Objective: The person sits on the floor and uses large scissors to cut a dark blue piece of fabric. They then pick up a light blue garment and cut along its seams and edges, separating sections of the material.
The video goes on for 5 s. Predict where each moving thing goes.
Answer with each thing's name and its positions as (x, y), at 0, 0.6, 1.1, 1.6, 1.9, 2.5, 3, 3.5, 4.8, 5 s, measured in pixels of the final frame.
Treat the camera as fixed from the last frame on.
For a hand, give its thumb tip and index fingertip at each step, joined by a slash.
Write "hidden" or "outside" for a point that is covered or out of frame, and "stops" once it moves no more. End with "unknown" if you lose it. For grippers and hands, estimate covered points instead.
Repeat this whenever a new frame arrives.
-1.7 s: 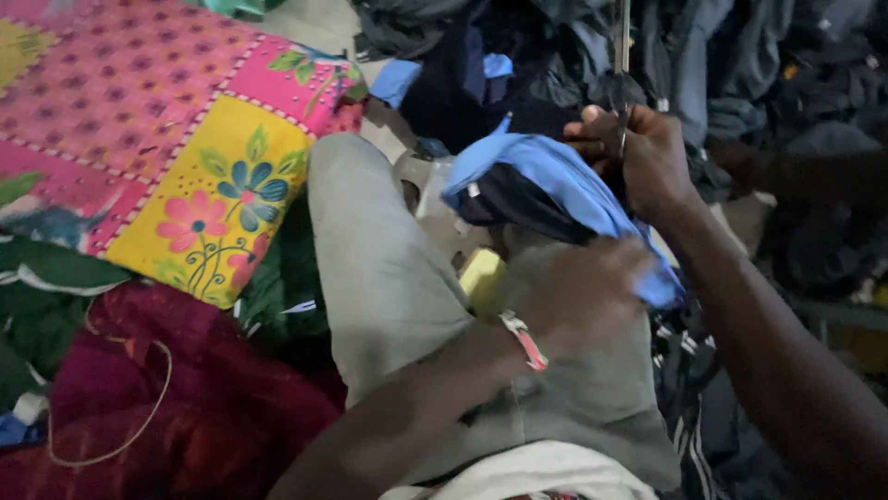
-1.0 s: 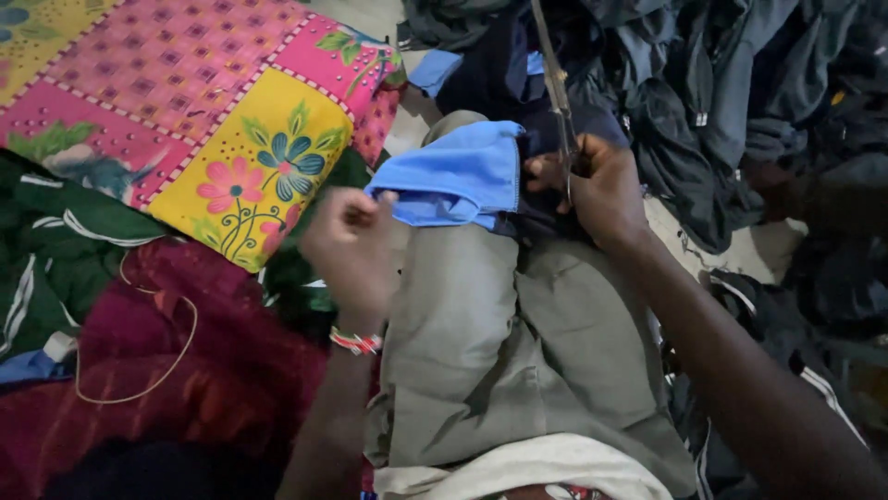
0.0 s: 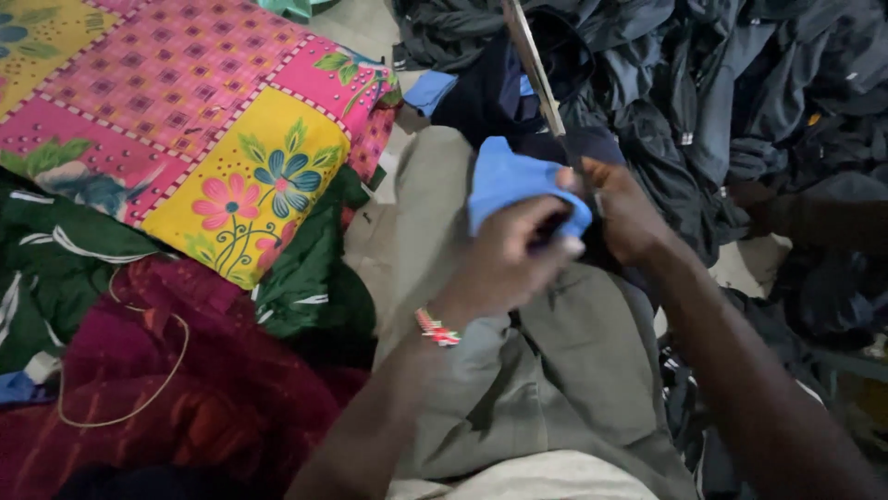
large metal scissors: (551, 111) (827, 112) (708, 75) (579, 78) (577, 78) (608, 91) (641, 46) (566, 90) (575, 171) (572, 200)
light blue and navy garment: (541, 183) (638, 206) (545, 149) (484, 145) (483, 147) (503, 167) (501, 180) (489, 182) (486, 195) (484, 176)
left hand: (581, 243)/(580, 213) (501, 227)/(507, 200) (497, 115)/(504, 33) (389, 164)/(377, 168) (437, 192)/(417, 212) (426, 161)/(410, 183) (369, 174)/(357, 184) (447, 221)/(442, 191) (429, 199)/(433, 211) (425, 192)/(438, 201)
right hand: (549, 183)/(557, 187) (782, 170)/(780, 180) (647, 147)/(673, 146) (540, 140)/(563, 146) (540, 139)/(563, 150) (586, 182)/(617, 171) (601, 119)/(637, 116) (570, 148)/(593, 150) (605, 214)/(649, 219) (622, 231)/(656, 230)

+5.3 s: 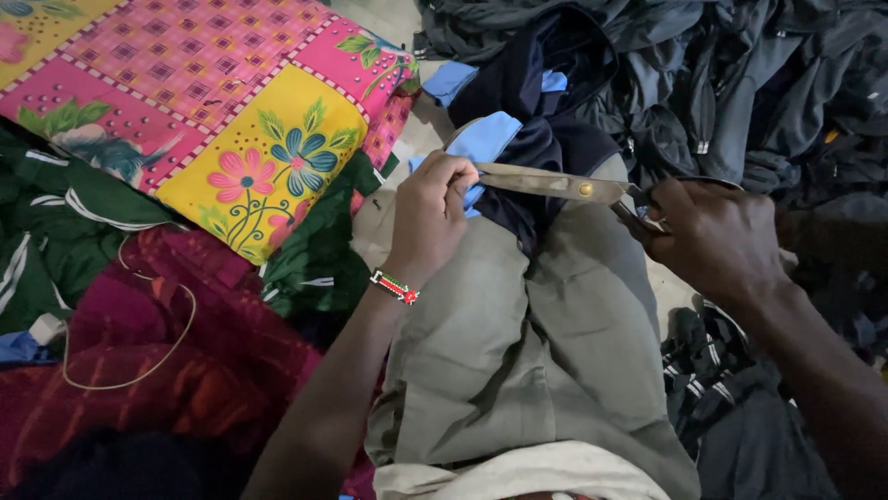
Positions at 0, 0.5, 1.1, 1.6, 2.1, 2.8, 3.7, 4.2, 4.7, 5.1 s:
large metal scissors: (586, 189) (566, 191) (564, 114) (634, 75) (595, 120) (551, 170) (580, 180) (566, 185) (551, 187) (578, 191)
light blue and navy garment: (516, 158) (515, 157) (500, 176) (512, 164) (632, 142) (527, 178) (519, 179) (526, 158) stops
left hand: (453, 180)/(470, 186) (445, 182)/(463, 186) (375, 224)/(357, 195) (438, 132)/(430, 141) (529, 91)/(564, 70) (449, 153)/(444, 139) (452, 165)/(459, 171) (452, 162)/(458, 164) (448, 176)/(455, 171) (466, 189)/(463, 178)
right hand: (640, 217)/(668, 212) (651, 227)/(648, 211) (582, 187)/(607, 168) (626, 145)/(639, 148) unknown

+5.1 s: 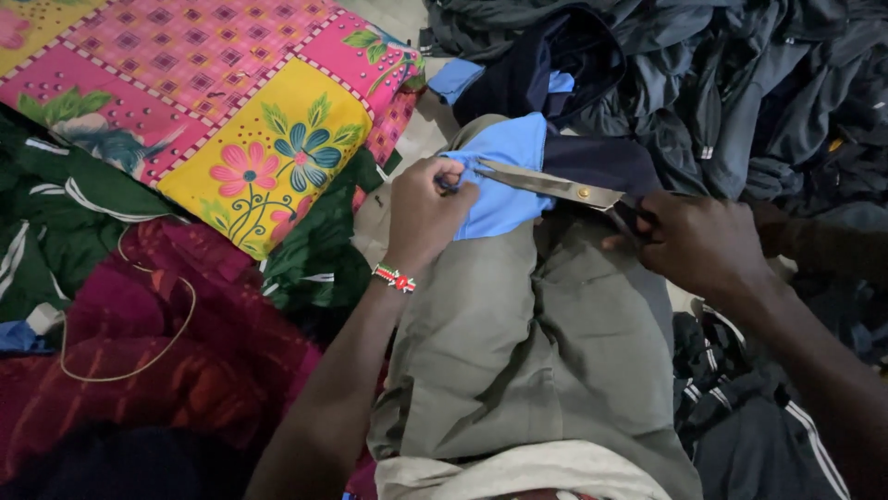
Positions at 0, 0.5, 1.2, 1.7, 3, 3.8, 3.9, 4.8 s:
large metal scissors: (583, 193) (582, 198) (573, 196) (585, 211) (568, 199) (600, 190) (601, 191) (661, 220)
light blue and navy garment: (530, 161) (529, 163) (532, 161) (531, 168) (534, 165) (531, 174) (534, 172) (594, 164)
left hand: (471, 188)/(468, 176) (453, 170)/(462, 174) (452, 177)/(463, 178) (462, 174)/(466, 182) (458, 176)/(470, 169) (432, 175)/(433, 186) (469, 146)/(458, 180) (566, 140)/(568, 145)
right hand: (632, 235)/(660, 232) (648, 236)/(663, 231) (633, 242)/(653, 228) (616, 265)/(672, 253) (608, 247)/(657, 242) (613, 251)/(661, 262) (605, 252)/(662, 264) (647, 291)/(710, 289)

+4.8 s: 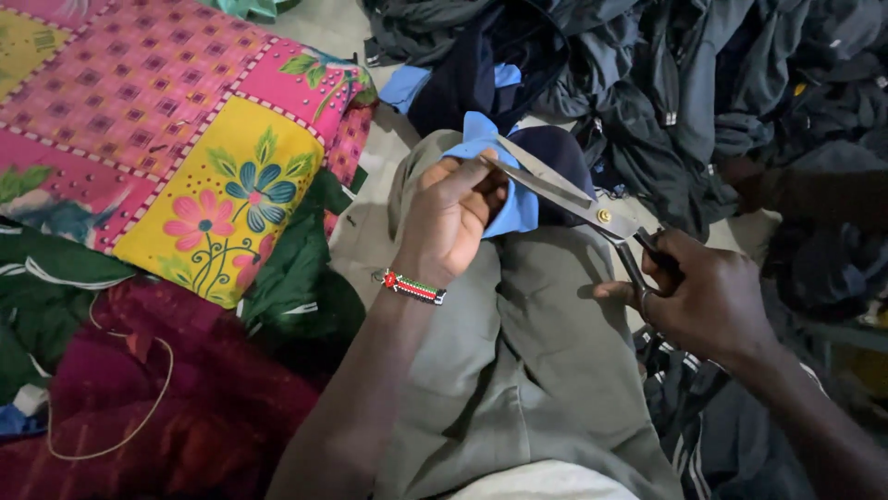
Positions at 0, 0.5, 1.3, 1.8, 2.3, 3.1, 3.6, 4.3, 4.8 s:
large metal scissors: (604, 217) (606, 219) (556, 95) (543, 93) (547, 94) (561, 89) (586, 82) (656, 105) (671, 115)
light blue and navy garment: (520, 175) (527, 177) (513, 159) (501, 194) (519, 199) (523, 194) (532, 187) (580, 193) (594, 201)
left hand: (487, 155)/(491, 160) (494, 161)/(500, 169) (521, 166)/(506, 181) (463, 173)/(476, 149) (524, 173)/(522, 169) (523, 178)/(518, 173) (514, 171)/(522, 184) (601, 184)/(593, 174) (580, 195)/(588, 195)
right hand: (600, 293)/(663, 281) (609, 294)/(675, 278) (517, 192)/(550, 177) (516, 170)/(534, 171) (514, 169)/(533, 171) (523, 163)/(543, 165) (542, 155)/(558, 159) (612, 186)/(634, 185) (620, 197)/(645, 199)

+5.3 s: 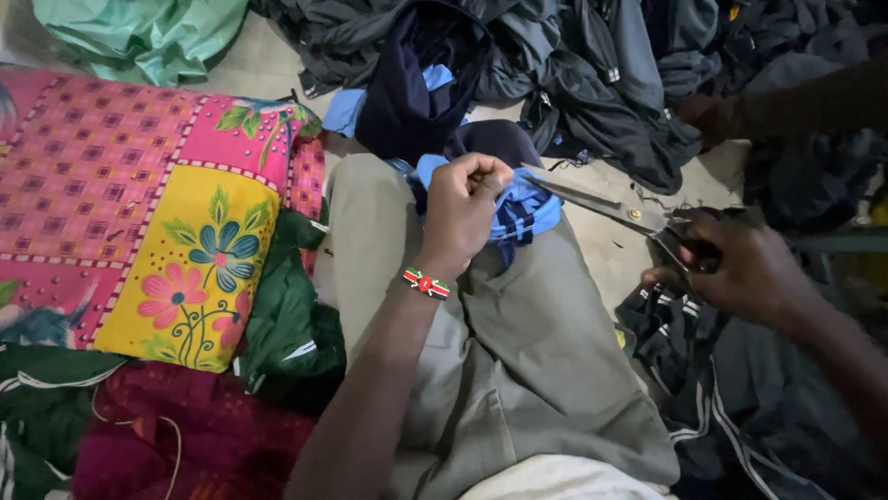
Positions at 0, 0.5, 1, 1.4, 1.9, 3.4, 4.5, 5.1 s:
large metal scissors: (633, 215) (626, 203) (629, 193) (635, 151) (610, 177) (528, 115) (374, 187) (411, 158)
light blue and navy garment: (511, 189) (516, 191) (512, 191) (508, 187) (497, 188) (476, 189) (389, 211) (337, 199)
left hand: (502, 176)/(512, 184) (501, 174)/(513, 179) (497, 169)/(506, 177) (489, 166)/(492, 170) (470, 163)/(473, 169) (423, 196)/(411, 155) (344, 245)/(330, 259) (315, 209)/(308, 206)
right hand: (652, 281)/(699, 268) (665, 253)/(708, 245) (682, 246)/(729, 229) (657, 219)/(685, 216) (655, 250)/(678, 205) (505, 200)/(532, 188) (382, 290)/(408, 257) (422, 248)/(451, 226)

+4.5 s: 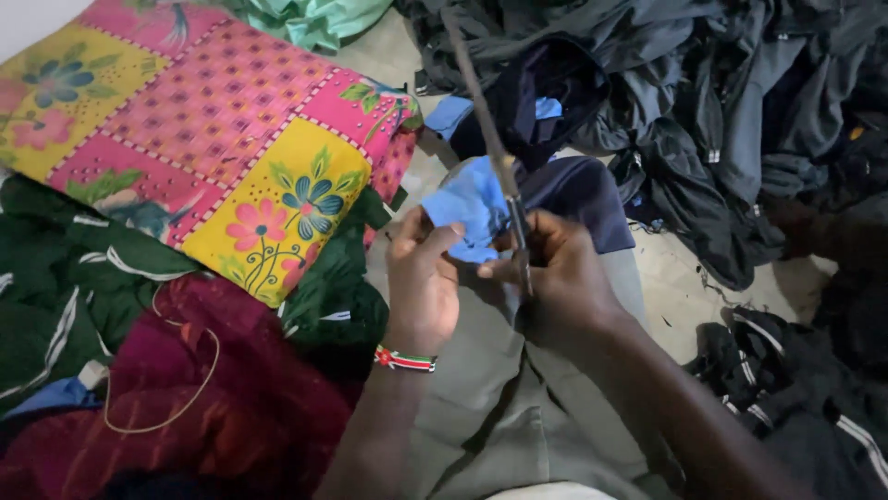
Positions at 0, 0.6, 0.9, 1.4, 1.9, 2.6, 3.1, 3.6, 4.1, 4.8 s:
large metal scissors: (505, 181) (546, 165) (563, 225) (571, 256) (555, 262) (542, 260) (546, 260) (543, 262) (551, 258) (552, 261)
light blue and navy garment: (511, 206) (477, 179) (475, 195) (467, 192) (471, 202) (468, 202) (465, 200) (471, 203) (483, 199) (482, 196)
left hand: (459, 222)/(443, 231) (457, 182)/(448, 178) (469, 233)/(456, 164) (476, 244)/(441, 233) (480, 260)/(469, 245) (473, 260)/(464, 225) (440, 229)/(436, 212) (468, 247)/(444, 195) (493, 253)/(472, 208) (490, 250)/(473, 203)
right hand: (479, 272)/(512, 251) (528, 248)/(558, 237) (575, 299)/(623, 283) (591, 335)/(633, 309) (576, 346)/(616, 314) (565, 351)/(610, 311) (564, 340)/(614, 311) (562, 351)/(608, 313) stops

